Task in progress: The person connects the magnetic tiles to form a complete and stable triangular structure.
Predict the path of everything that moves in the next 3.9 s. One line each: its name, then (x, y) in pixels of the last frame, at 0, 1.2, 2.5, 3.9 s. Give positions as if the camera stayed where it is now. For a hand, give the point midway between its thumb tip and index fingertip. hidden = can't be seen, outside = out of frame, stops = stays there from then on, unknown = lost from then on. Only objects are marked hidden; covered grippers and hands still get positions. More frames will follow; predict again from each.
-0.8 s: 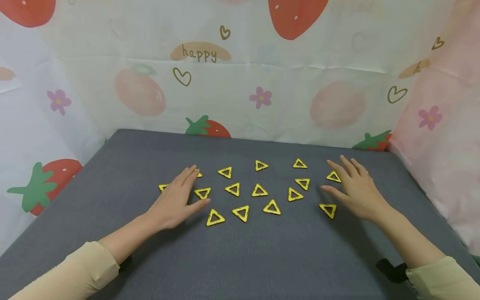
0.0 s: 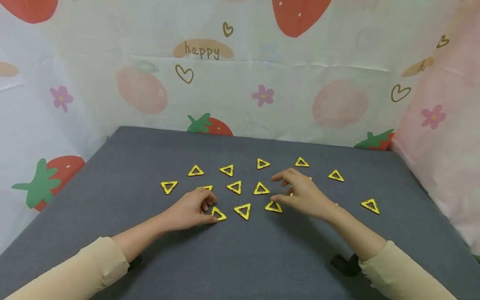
yellow and red triangular magnetic tile: (218, 215) (218, 215) (247, 236) (259, 243)
left hand: (216, 207) (216, 209) (245, 223) (253, 233)
right hand: (265, 188) (241, 207) (242, 206) (244, 204)

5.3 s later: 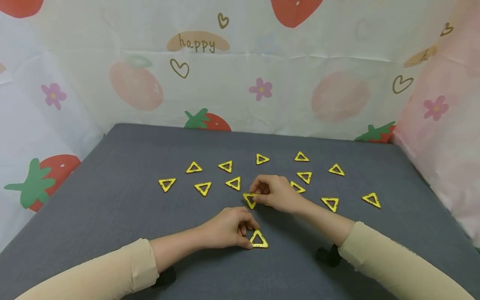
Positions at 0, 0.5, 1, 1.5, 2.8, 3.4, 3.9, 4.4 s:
yellow and red triangular magnetic tile: (251, 200) (264, 207) (268, 225) (268, 233) (265, 233) stops
left hand: (252, 233) (252, 233) (253, 233) (253, 233) (251, 233) (251, 233) (250, 233) (245, 221)
right hand: (248, 193) (261, 198) (266, 215) (267, 223) (260, 229) (258, 230) stops

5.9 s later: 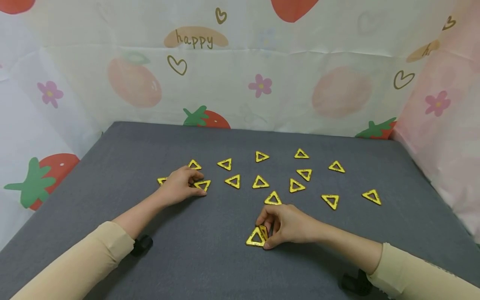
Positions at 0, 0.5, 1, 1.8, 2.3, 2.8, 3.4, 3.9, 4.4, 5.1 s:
yellow and red triangular magnetic tile: (203, 186) (203, 186) (202, 186) (211, 187) (228, 199) (243, 217) (250, 227) (251, 229) stops
left hand: (206, 182) (206, 185) (204, 184) (212, 184) (228, 195) (242, 213) (247, 224) (249, 225) (252, 227) (251, 229)

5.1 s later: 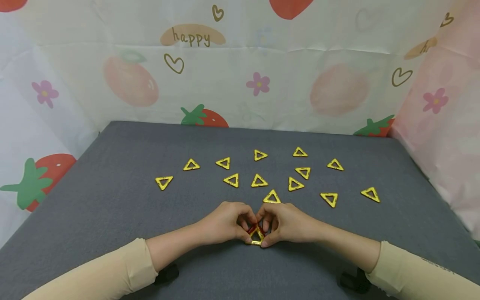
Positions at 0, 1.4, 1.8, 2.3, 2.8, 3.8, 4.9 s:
yellow and red triangular magnetic tile: (163, 182) (163, 182) (163, 182) (163, 182) (163, 182) (164, 182) (172, 178)
left hand: (250, 228) (246, 217) (225, 192) (190, 170) (168, 172) (169, 180) (176, 175)

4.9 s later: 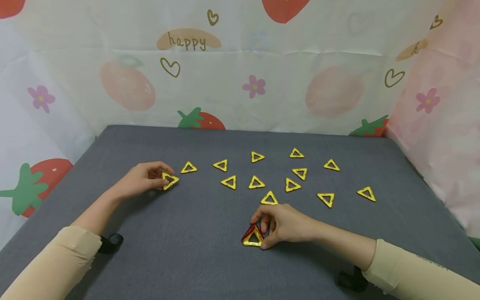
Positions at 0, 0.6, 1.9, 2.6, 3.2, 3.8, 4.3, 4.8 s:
yellow and red triangular magnetic tile: (169, 180) (191, 190) (242, 233) (254, 241) stops
left hand: (174, 177) (193, 189) (240, 228) (255, 234) (254, 233) (252, 229) (250, 230) (246, 234)

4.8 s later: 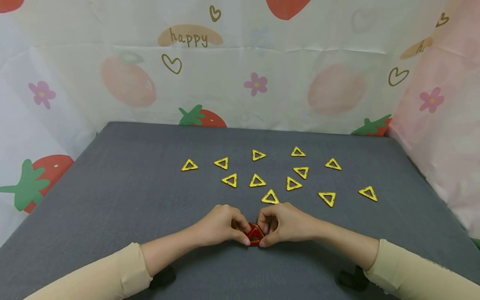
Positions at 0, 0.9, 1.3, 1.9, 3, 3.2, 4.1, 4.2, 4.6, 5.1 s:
yellow and red triangular magnetic tile: (255, 241) (255, 240) hidden hidden hidden hidden (237, 207) (232, 202) (209, 188) (180, 176)
yellow and red triangular magnetic tile: (260, 232) (259, 231) (257, 230) (257, 230) (256, 231) (255, 231) (240, 199) (236, 194) (212, 181) (183, 170)
yellow and red triangular magnetic tile: (251, 230) (250, 229) (251, 229) (250, 229) (250, 230) (250, 230) (233, 199) (229, 194) (205, 181) (177, 170)
yellow and red triangular magnetic tile: (255, 237) (255, 236) (254, 236) (253, 238) (252, 238) (252, 238) (237, 205) (232, 199) (208, 186) (179, 174)
left hand: (247, 232) (246, 234) (246, 234) (249, 223) (248, 227) (248, 227) (232, 193) (227, 189) (204, 178) (178, 168)
right hand: (257, 232) (257, 232) (254, 231) (254, 231) (252, 231) (252, 231) (237, 200) (232, 195) (212, 180) (185, 169)

